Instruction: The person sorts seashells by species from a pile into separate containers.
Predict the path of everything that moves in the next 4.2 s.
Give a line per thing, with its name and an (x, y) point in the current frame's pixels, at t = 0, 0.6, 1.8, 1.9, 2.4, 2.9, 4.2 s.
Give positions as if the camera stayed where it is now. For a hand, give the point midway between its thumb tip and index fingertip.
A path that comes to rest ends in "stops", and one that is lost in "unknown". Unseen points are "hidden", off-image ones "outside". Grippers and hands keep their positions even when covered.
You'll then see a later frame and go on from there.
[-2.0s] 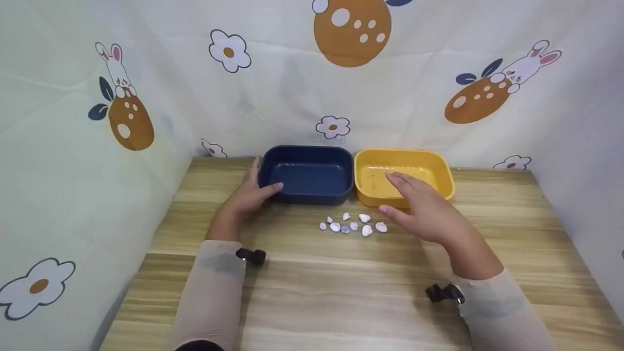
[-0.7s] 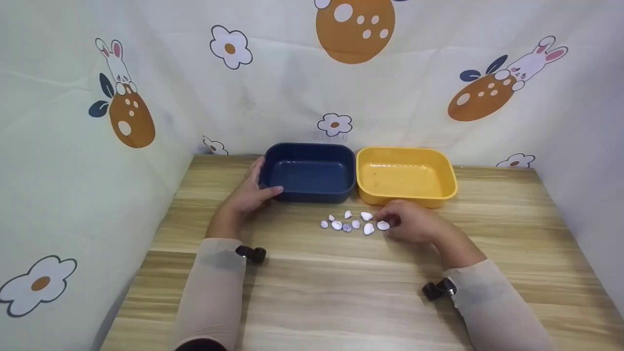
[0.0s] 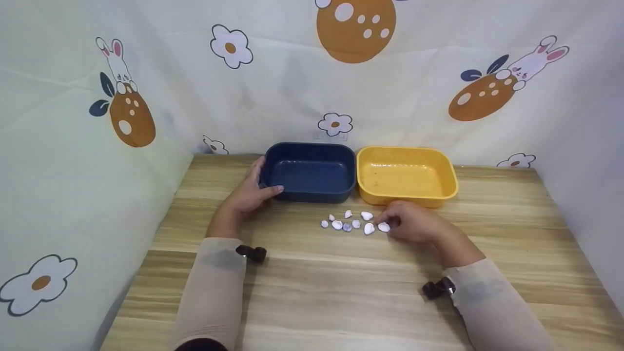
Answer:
white oval seashell: (384, 227) (378, 221) (354, 184) (350, 181) (332, 175) hidden (342, 181)
right hand: (379, 231) (374, 227) (349, 190) (344, 187) (326, 180) (329, 175) (367, 205)

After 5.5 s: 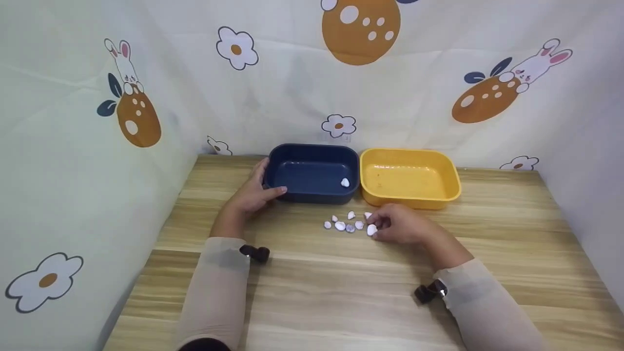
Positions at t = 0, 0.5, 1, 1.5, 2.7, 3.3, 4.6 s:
large white seashell: (371, 229) (371, 230) (364, 222) (356, 196) (339, 179) (340, 190) (340, 190)
right hand: (366, 235) (367, 235) (360, 227) (351, 202) (335, 183) (334, 188) (365, 209)

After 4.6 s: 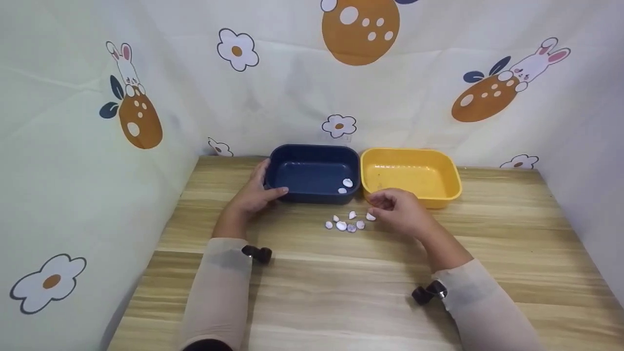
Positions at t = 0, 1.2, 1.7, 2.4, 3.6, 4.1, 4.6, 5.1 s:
white ridged seashell: (371, 216) (374, 225) (375, 225) (367, 213) (343, 180) (341, 184) (323, 177) (323, 177)
right hand: (366, 209) (369, 230) (371, 231) (362, 221) (337, 185) (337, 182) (340, 196) (357, 208)

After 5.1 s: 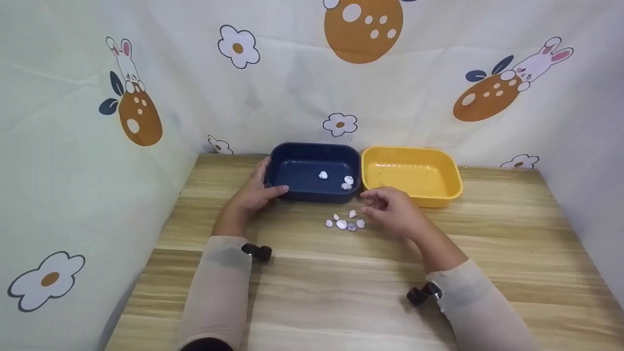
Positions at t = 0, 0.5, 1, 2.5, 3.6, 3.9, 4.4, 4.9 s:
small pale round seashell: (361, 223) (361, 223) (360, 223) (369, 207) (424, 176) hidden hidden hidden
right hand: (358, 207) (356, 216) (355, 227) (366, 212) (417, 179) (415, 180) (395, 188) (361, 209)

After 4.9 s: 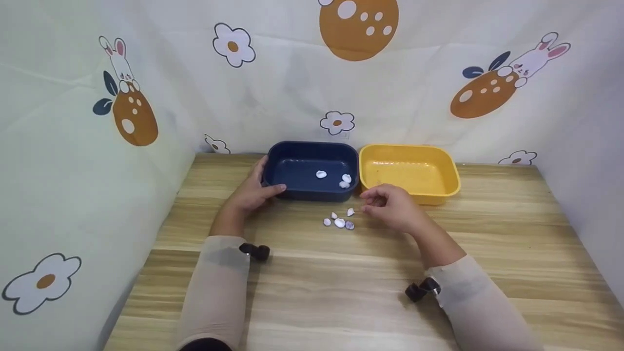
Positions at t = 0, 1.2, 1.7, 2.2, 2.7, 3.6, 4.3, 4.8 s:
purple round seashell: (349, 225) (349, 225) (352, 224) (356, 215) (392, 187) hidden hidden hidden
right hand: (359, 207) (345, 232) (346, 230) (353, 221) (387, 191) (401, 180) (368, 189) (351, 194)

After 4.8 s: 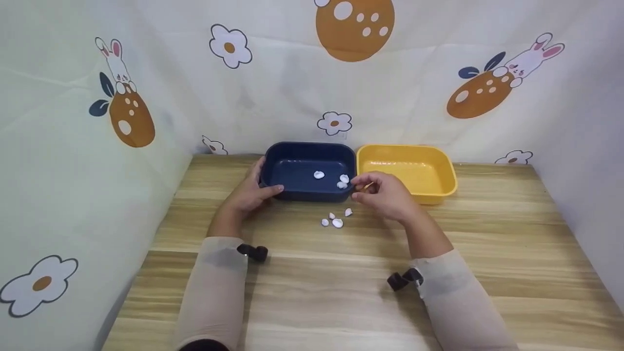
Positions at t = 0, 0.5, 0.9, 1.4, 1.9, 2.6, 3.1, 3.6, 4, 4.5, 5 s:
small pointed white seashell: (348, 212) (348, 212) (348, 212) (346, 216) (346, 218) (351, 208) (385, 184) (407, 175) (411, 174) hidden hidden
right hand: (349, 194) (341, 209) (343, 219) (343, 223) (343, 225) (348, 212) (380, 190) (401, 180) (404, 178) (394, 177) (351, 200)

